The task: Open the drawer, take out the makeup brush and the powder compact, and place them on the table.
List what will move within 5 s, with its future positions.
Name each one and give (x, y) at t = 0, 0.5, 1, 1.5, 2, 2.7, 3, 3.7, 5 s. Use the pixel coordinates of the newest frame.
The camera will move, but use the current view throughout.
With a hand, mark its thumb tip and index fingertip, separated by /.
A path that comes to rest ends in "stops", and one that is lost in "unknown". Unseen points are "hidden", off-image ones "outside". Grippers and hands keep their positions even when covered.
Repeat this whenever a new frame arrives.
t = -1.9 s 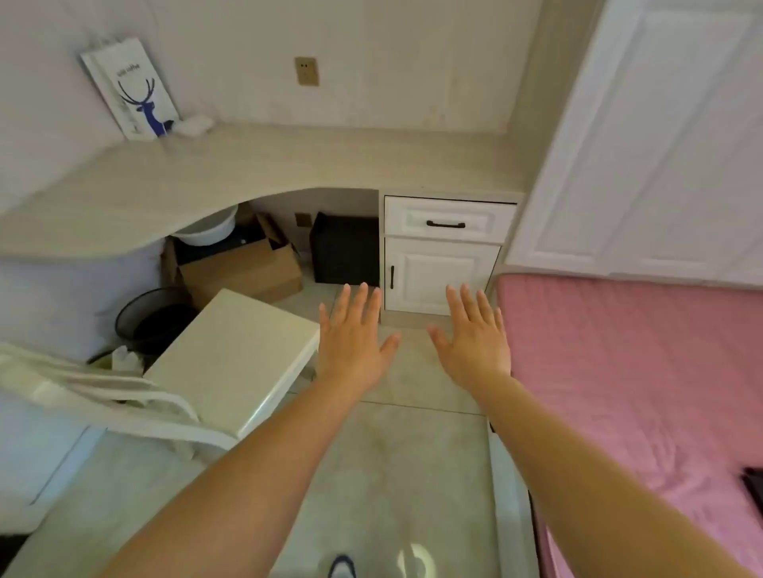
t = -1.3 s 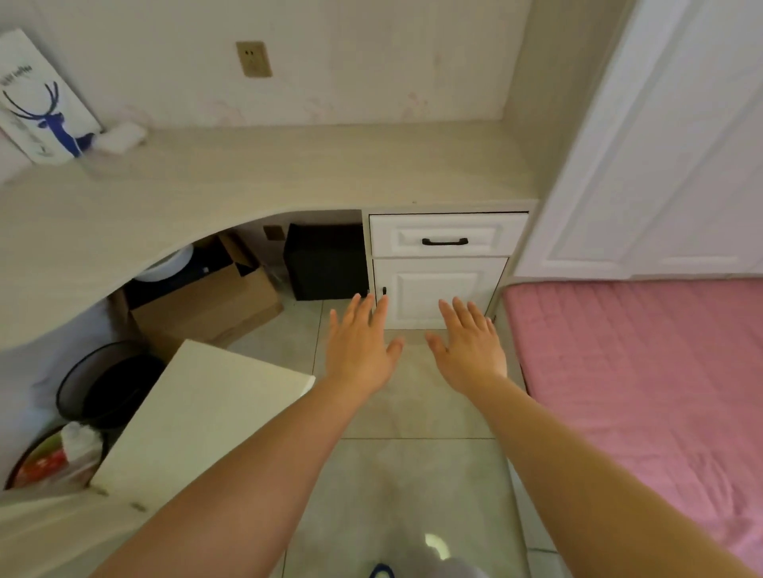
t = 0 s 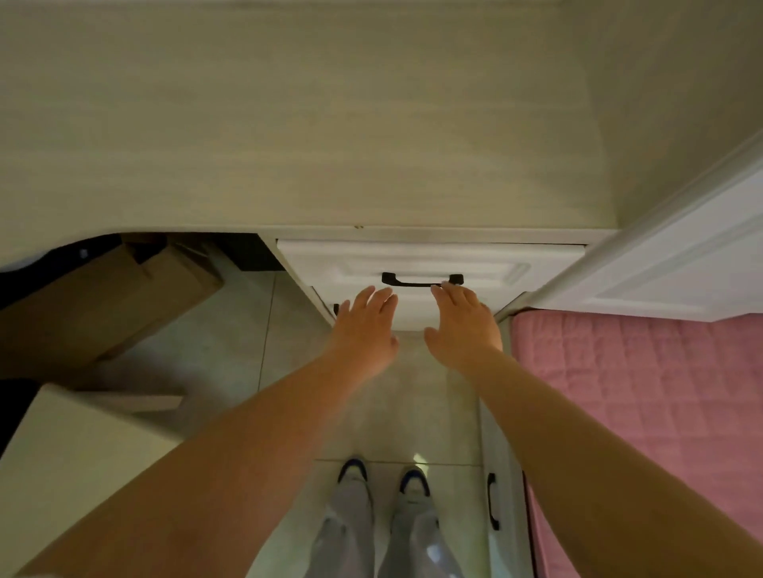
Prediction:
white drawer with black handle: (427, 268) (426, 269) (427, 276) (429, 291) (429, 311) (426, 348) (428, 358) (431, 361) (426, 353)
bunch of gray makeup brushes and white pen: hidden hidden hidden (398, 369) (398, 369) (398, 369) (398, 369) (398, 369) (397, 339)
left hand: (394, 330)/(391, 287) (392, 311)/(395, 269) (389, 339)/(394, 291) (376, 294)/(371, 290) (369, 337)/(373, 327) (360, 419)/(363, 405) (356, 434)/(362, 423) (360, 415)/(364, 406) (368, 393)/(335, 366)
right hand: (428, 324)/(435, 279) (431, 310)/(429, 270) (435, 330)/(430, 289) (436, 369)/(427, 334) (418, 350)/(426, 329) (439, 422)/(430, 417) (444, 444)/(430, 435) (450, 428)/(432, 426) (416, 379)/(406, 352)

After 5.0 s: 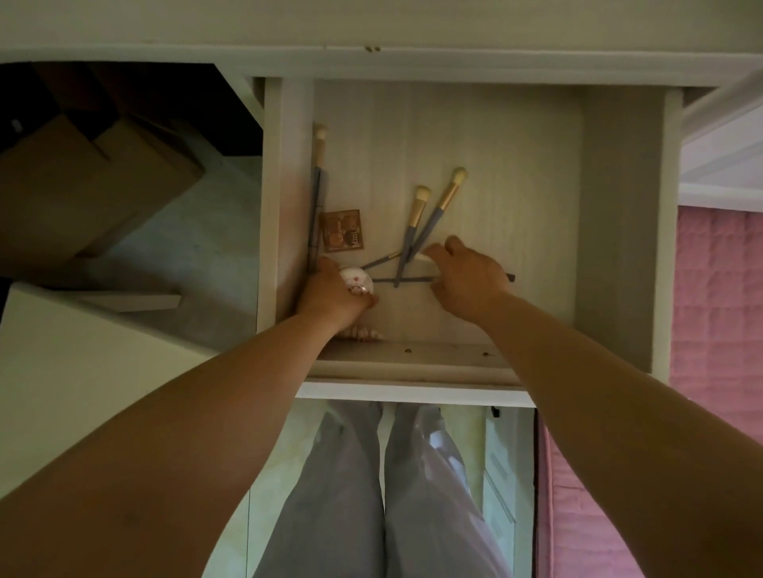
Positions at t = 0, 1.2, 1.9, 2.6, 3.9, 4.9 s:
round white patterned powder compact: (354, 284) (410, 253) (439, 211) outside outside outside
bunch of gray makeup brushes and white pen: (426, 229) (556, 228) (558, 158) outside outside outside
square brown eyeshadow palette: (341, 230) (341, 230) (341, 230) (341, 230) (341, 230) (350, 215)
thin gray makeup brush: (379, 261) (379, 261) (379, 261) (379, 261) (375, 163) hidden
pink ornate lip gloss tube: (358, 333) (358, 333) (358, 333) (358, 333) (358, 333) (326, 183)
gray makeup brush and eyebrow pencil: (316, 203) (316, 203) (316, 203) (316, 203) (316, 203) (314, 172)
left hand: (380, 296)/(339, 265) (433, 266)/(395, 231) (464, 222)/(440, 182) outside (354, 234)/(365, 218) (339, 213)/(320, 210)
right hand: (438, 280)/(426, 248) (560, 258)/(568, 247) (531, 194)/(530, 201) outside (410, 179)/(397, 168) (356, 236)/(347, 183)

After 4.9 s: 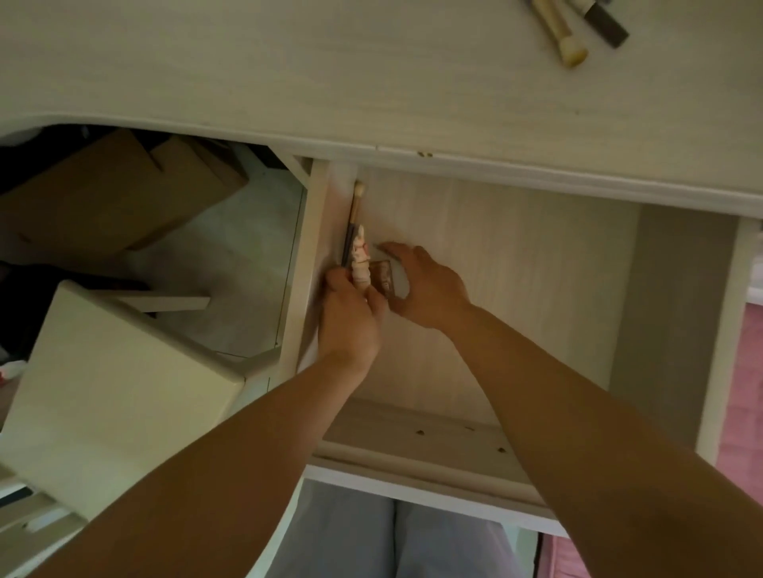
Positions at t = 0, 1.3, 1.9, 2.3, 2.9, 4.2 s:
square brown eyeshadow palette: (380, 278) (448, 277) (462, 51) (449, 16) outside outside
thin gray makeup brush: hidden hidden (489, 11) (511, 47) (491, 34) (433, 55)
pink ornate lip gloss tube: (360, 262) (395, 245) (342, 1) outside outside outside
gray makeup brush and eyebrow pencil: (351, 234) (396, 227) (312, 16) outside outside outside
left hand: (370, 280)/(351, 273) (393, 275)/(385, 267) (324, 30)/(306, 16) (309, 9)/outside outside (335, 189)/(310, 106)
right hand: (384, 299)/(382, 243) (431, 303)/(473, 279) (437, 91)/(512, 49) (420, 44)/(499, 7) (412, 15)/outside (446, 247)/(452, 193)

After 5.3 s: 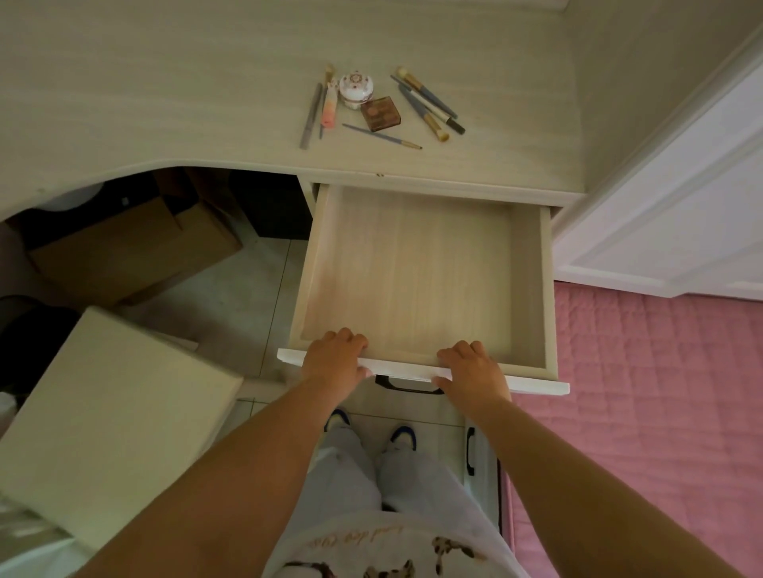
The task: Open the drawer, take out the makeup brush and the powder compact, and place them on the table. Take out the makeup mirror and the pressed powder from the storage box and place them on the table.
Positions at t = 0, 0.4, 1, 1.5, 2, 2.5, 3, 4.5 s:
white drawer with black handle: (426, 292) (426, 287) (428, 257) (428, 232) (429, 218) (427, 209) (428, 206) (438, 227)
left hand: (372, 362)/(366, 338) (373, 353)/(366, 332) (382, 276)/(376, 259) (379, 246)/(393, 186) (387, 223)/(400, 151) (388, 205)/(397, 155) (393, 202)/(399, 151) (513, 425)/(559, 410)
right hand: (433, 370)/(437, 352) (438, 361)/(437, 345) (444, 283)/(444, 269) (441, 241)/(451, 183) (440, 228)/(450, 153) (447, 218)/(450, 160) (442, 204)/(446, 151) (522, 443)/(566, 451)

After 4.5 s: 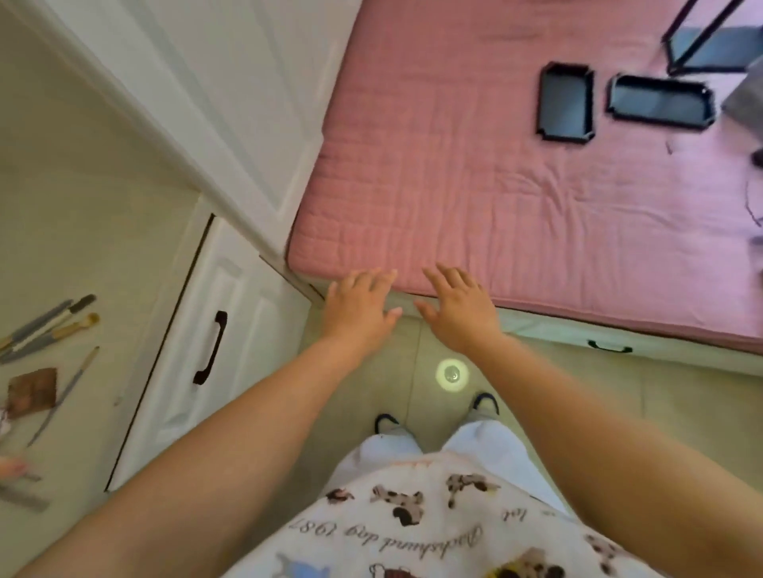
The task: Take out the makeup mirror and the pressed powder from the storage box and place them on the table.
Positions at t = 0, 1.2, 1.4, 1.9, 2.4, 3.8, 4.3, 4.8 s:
round silver makeup mirror with ring: hidden outside outside outside outside (745, 336) (754, 331) outside
left hand: (403, 303)/(395, 262) outside outside outside outside outside outside outside
right hand: (419, 297)/(428, 262) outside outside outside outside outside outside outside

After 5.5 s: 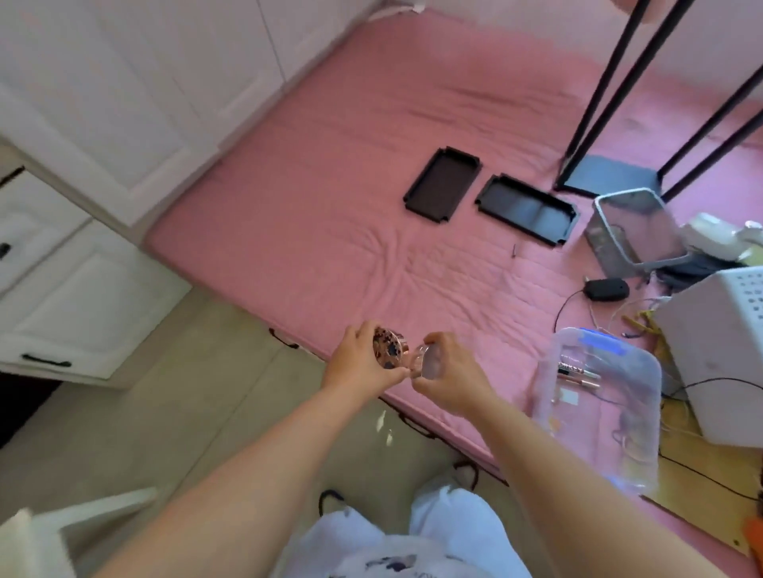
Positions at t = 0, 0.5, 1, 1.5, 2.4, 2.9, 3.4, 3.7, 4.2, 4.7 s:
round blue and gold pressed powder case: (389, 347) (90, 409) outside outside outside outside outside outside outside outside
round silver makeup mirror with ring: (428, 361) (139, 396) outside outside outside outside outside outside outside outside
left hand: (404, 371)/(376, 328) (109, 422)/(74, 378) outside outside outside outside outside outside outside outside
right hand: (408, 378)/(418, 340) (125, 422)/(138, 372) outside outside outside outside outside outside outside outside

